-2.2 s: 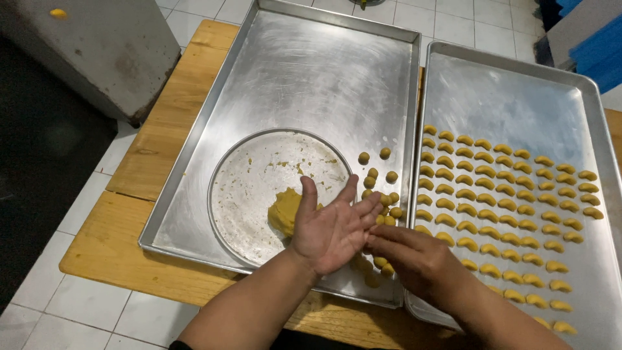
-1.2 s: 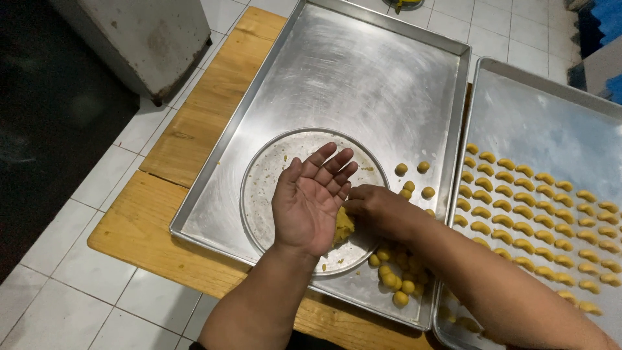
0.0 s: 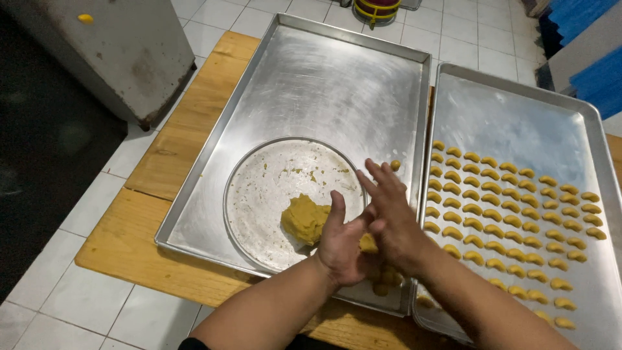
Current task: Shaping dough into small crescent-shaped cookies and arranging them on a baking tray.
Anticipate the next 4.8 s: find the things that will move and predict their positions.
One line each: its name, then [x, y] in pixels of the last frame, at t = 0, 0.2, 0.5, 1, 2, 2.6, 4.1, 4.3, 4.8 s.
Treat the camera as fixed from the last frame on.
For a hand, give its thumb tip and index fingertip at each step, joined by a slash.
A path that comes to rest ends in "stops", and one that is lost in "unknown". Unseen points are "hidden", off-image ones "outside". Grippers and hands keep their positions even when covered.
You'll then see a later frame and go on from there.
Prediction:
small yellow dough piece: [368, 242] hidden hidden hidden hidden [403, 259] hidden hidden hidden
left hand: [331, 192]/[390, 200] [327, 194]/[382, 196] [330, 201]/[387, 196] [338, 210]/[381, 199] [338, 209]/[390, 199] [346, 206]/[396, 191] [278, 166]/[313, 156] [291, 171]/[316, 159] [332, 190]/[365, 184]
right hand: [374, 230]/[356, 182] [344, 304]/[333, 223] [343, 304]/[344, 234] [345, 330]/[333, 259] [365, 299]/[369, 227] [402, 270]/[419, 199] [334, 212]/[331, 209] [352, 208]/[341, 205] [338, 237]/[335, 229]

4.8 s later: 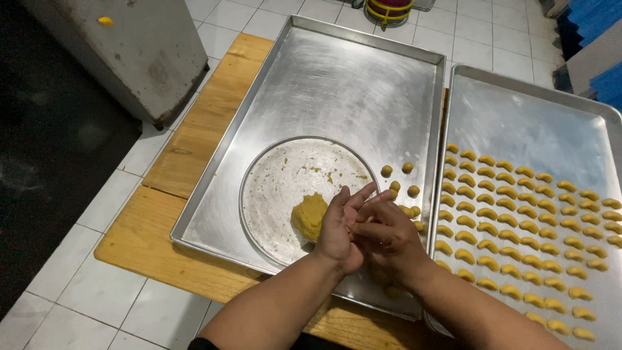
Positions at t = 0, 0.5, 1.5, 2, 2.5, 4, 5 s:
small yellow dough piece: [344, 202] [326, 197] hidden hidden hidden [396, 256] hidden
left hand: [345, 189]/[378, 184] [315, 167]/[335, 152] [354, 193]/[389, 189] [337, 222]/[385, 186] [344, 206]/[408, 199] [351, 203]/[411, 199] [383, 208]/[401, 206]
right hand: [350, 237]/[348, 229] [341, 229]/[341, 216] [366, 235]/[358, 224] [361, 236]/[377, 186] [373, 266]/[396, 194] [423, 243]/[411, 179] [393, 248]/[388, 248]

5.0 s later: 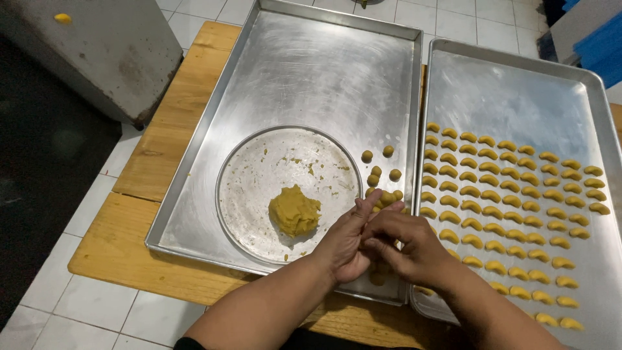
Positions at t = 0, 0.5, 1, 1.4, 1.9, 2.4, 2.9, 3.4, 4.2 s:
small yellow dough piece: hidden hidden hidden hidden [342, 242] [305, 219] hidden hidden hidden
left hand: [358, 196]/[380, 192] [324, 195]/[380, 187] [332, 230]/[376, 193] [343, 202]/[374, 198] [330, 186]/[370, 183] [255, 171]/[316, 153] [308, 202]/[352, 183] [321, 196]/[368, 186] [239, 163]/[274, 148]
right hand: [369, 238]/[363, 238] [351, 218]/[350, 187] [350, 227]/[366, 196] [342, 240]/[359, 219] [387, 169]/[387, 162] [322, 201]/[316, 196] [326, 297]/[311, 215] [349, 286]/[348, 212] [315, 225]/[304, 217]

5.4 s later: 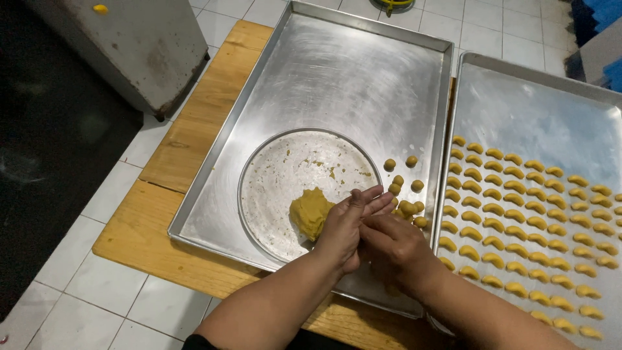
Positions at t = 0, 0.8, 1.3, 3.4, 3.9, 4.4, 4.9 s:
small yellow dough piece: hidden [341, 220] [351, 224] hidden hidden hidden [412, 261]
left hand: [358, 187]/[384, 189] [340, 188]/[351, 157] [344, 188]/[355, 162] [355, 209]/[401, 194] [355, 213]/[405, 197] [359, 216]/[417, 199] [341, 214]/[390, 183]
right hand: [362, 232]/[354, 226] [348, 212]/[353, 212] [359, 229]/[361, 211] [374, 322]/[385, 242] [387, 294]/[402, 232] [394, 275]/[417, 202] [401, 280]/[417, 204]

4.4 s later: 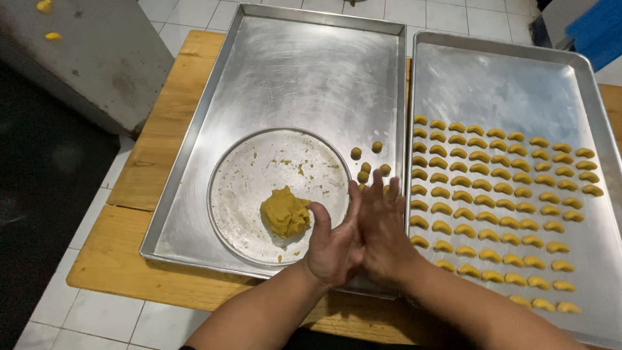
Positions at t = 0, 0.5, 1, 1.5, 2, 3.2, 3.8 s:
left hand: [310, 207]/[369, 181] [286, 208]/[340, 170] [185, 206]/[231, 144] [195, 194]/[239, 149] [243, 178]/[272, 157] [311, 215]/[365, 185] [311, 269]/[330, 206]
right hand: [349, 258]/[363, 184] [360, 262]/[367, 186] [328, 211]/[321, 205] [311, 218]/[295, 216] [323, 199]/[315, 193] [337, 234]/[351, 171] [335, 297]/[336, 224]

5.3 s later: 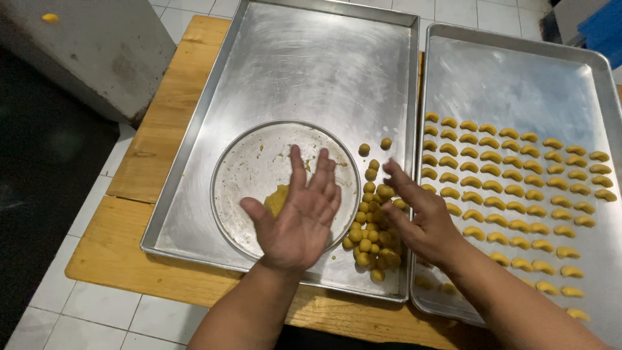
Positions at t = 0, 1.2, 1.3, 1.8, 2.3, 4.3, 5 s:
small yellow dough piece: hidden [320, 208] [326, 205] [330, 222] hidden [360, 247] hidden
left hand: [236, 206]/[295, 146] [233, 170]/[276, 145] [238, 169]/[280, 144] [315, 188]/[346, 175] [311, 210]/[359, 187] [313, 190]/[392, 192] [325, 191]/[379, 188]
right hand: [385, 210]/[390, 165] [322, 216]/[322, 211] [326, 215]/[327, 210] [334, 229]/[330, 223] [340, 228]/[330, 174] [353, 257]/[357, 188] [354, 253]/[345, 233]

